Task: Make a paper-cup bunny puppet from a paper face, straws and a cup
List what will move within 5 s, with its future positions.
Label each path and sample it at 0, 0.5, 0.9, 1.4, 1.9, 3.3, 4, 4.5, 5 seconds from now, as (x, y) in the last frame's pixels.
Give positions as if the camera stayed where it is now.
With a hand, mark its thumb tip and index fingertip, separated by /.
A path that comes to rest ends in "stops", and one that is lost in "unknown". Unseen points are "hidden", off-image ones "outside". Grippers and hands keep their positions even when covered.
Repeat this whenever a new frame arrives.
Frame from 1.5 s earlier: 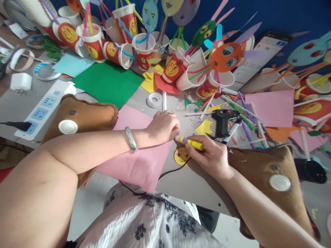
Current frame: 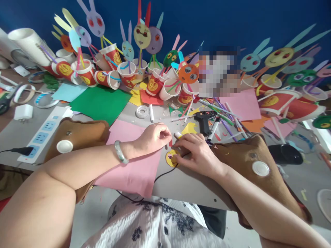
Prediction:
round yellow paper face: (173, 158) (172, 155) (174, 155) (177, 154) (174, 154) (174, 151) (174, 152) (173, 151) (172, 149)
left hand: (169, 137)/(169, 141) (170, 134)/(169, 138) (173, 136)/(171, 138) (173, 135)/(171, 137) (174, 137)/(172, 138) (172, 139)/(173, 139) (174, 146)/(174, 139) (173, 144)/(172, 136) (172, 144)/(170, 134)
right hand: (176, 152)/(177, 148) (175, 150)/(178, 154) (175, 150)/(178, 147) (178, 147)/(175, 143) (174, 146)/(179, 141) stops

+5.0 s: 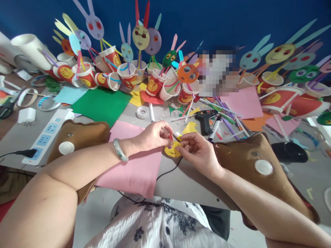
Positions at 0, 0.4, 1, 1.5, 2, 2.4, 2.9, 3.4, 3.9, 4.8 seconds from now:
round yellow paper face: (173, 149) (174, 148) (174, 148) (182, 144) (180, 146) (180, 147) (176, 148) (174, 148) (173, 149) (170, 155)
small red paper ear: (171, 137) (171, 137) (172, 137) (178, 151) (175, 151) (174, 153) (169, 139) (170, 137) (170, 138) (167, 145)
left hand: (173, 145)/(171, 134) (174, 136)/(174, 134) (176, 142)/(171, 144) (180, 149)/(182, 137) (177, 148)/(178, 147) (178, 149)/(177, 150) (178, 145)/(175, 142) (176, 142)/(172, 143) (175, 145)/(172, 145) (171, 150)/(176, 142)
right hand: (177, 146)/(181, 140) (177, 146)/(182, 138) (177, 146)/(182, 139) (190, 149)/(188, 153) (186, 150)/(185, 152) (186, 149)/(185, 153) (179, 146)/(183, 144) (178, 145)/(182, 148) (178, 146)/(181, 150) (219, 132)/(219, 134)

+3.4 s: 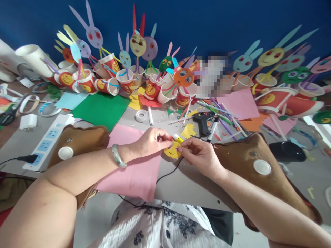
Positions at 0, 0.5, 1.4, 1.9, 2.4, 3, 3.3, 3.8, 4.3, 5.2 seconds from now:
yellow glue stick: (179, 139) (179, 139) (179, 139) (179, 139) (179, 139) (180, 140) (180, 141) (181, 142) (191, 133) (184, 144)
round yellow paper face: (173, 150) (172, 151) (169, 157) stops
small red paper ear: (169, 139) (168, 141) (166, 147) stops
small red paper ear: hidden hidden hidden (211, 136) (176, 139) (175, 139) (173, 139) (172, 136) (174, 143) (172, 143)
left hand: (174, 144)/(170, 145) (174, 147)/(170, 147) (170, 152)/(175, 144) (169, 141)/(172, 137) (175, 145)/(176, 139) (174, 135)/(172, 138) (177, 137)/(173, 139) (170, 133)/(169, 135) (171, 139)/(169, 141) (169, 138)/(167, 141)
right hand: (176, 147)/(181, 150) (176, 148)/(180, 151) (217, 134)/(217, 136) (212, 131)/(214, 133) (175, 141)/(178, 130) (175, 140)/(180, 132) (174, 141)/(179, 133) (180, 144)/(186, 140) (191, 136)/(191, 132) (181, 146)/(178, 143)

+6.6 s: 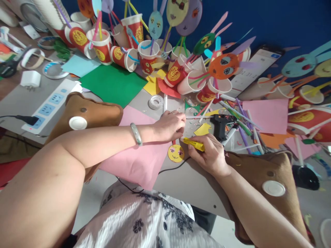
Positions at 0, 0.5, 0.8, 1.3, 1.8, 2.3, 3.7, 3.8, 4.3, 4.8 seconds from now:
yellow glue stick: (193, 143) (202, 144) (193, 143) (199, 142) (202, 144) (204, 140) (200, 142) (197, 142) (194, 143) (204, 141)
right hand: (189, 143)/(189, 141) (199, 143)/(199, 142) (189, 143)/(188, 141) (195, 142)/(196, 141) (196, 143)/(196, 142) (200, 139)/(202, 139) (196, 140)/(198, 142) (194, 140)/(195, 142) (193, 141)/(195, 143) (199, 139)/(200, 139)

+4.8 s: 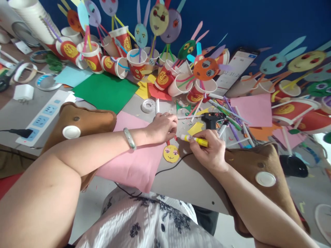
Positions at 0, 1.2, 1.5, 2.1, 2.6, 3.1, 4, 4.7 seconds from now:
yellow glue stick: (194, 140) (191, 132) stops
round yellow paper face: (171, 154) (171, 154) (171, 154) (172, 154) (180, 146) (181, 147) stops
small red paper ear: (168, 143) hidden hidden hidden (175, 135) (176, 135) stops
small red paper ear: (175, 137) (183, 138) (188, 136) (191, 137) (191, 136) (190, 136) stops
left hand: (172, 133)/(171, 137) (180, 140)/(180, 141) (179, 147)/(177, 140) (176, 152)/(172, 147) (183, 144)/(186, 133) (186, 145)/(188, 133) stops
right hand: (191, 138)/(192, 138) (183, 142)/(184, 144) (190, 139)/(189, 143) (192, 137)/(193, 140) (190, 136)/(191, 137) (191, 137)/(191, 138) (188, 139)/(189, 139) (186, 142)/(189, 138)

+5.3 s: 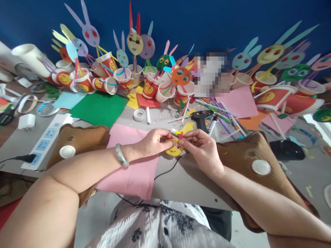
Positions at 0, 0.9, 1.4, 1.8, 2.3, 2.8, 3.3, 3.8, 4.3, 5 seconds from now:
left hand: (179, 143)/(173, 145) (177, 141)/(171, 144) (176, 137)/(171, 140) (175, 136)/(170, 140) (174, 139)/(170, 142) (174, 139)/(170, 142) (172, 134)/(166, 141) (172, 137)/(169, 142) (172, 140)/(168, 144) (172, 131)/(171, 132)
right hand: (179, 139)/(185, 137) (176, 141)/(179, 142) stops

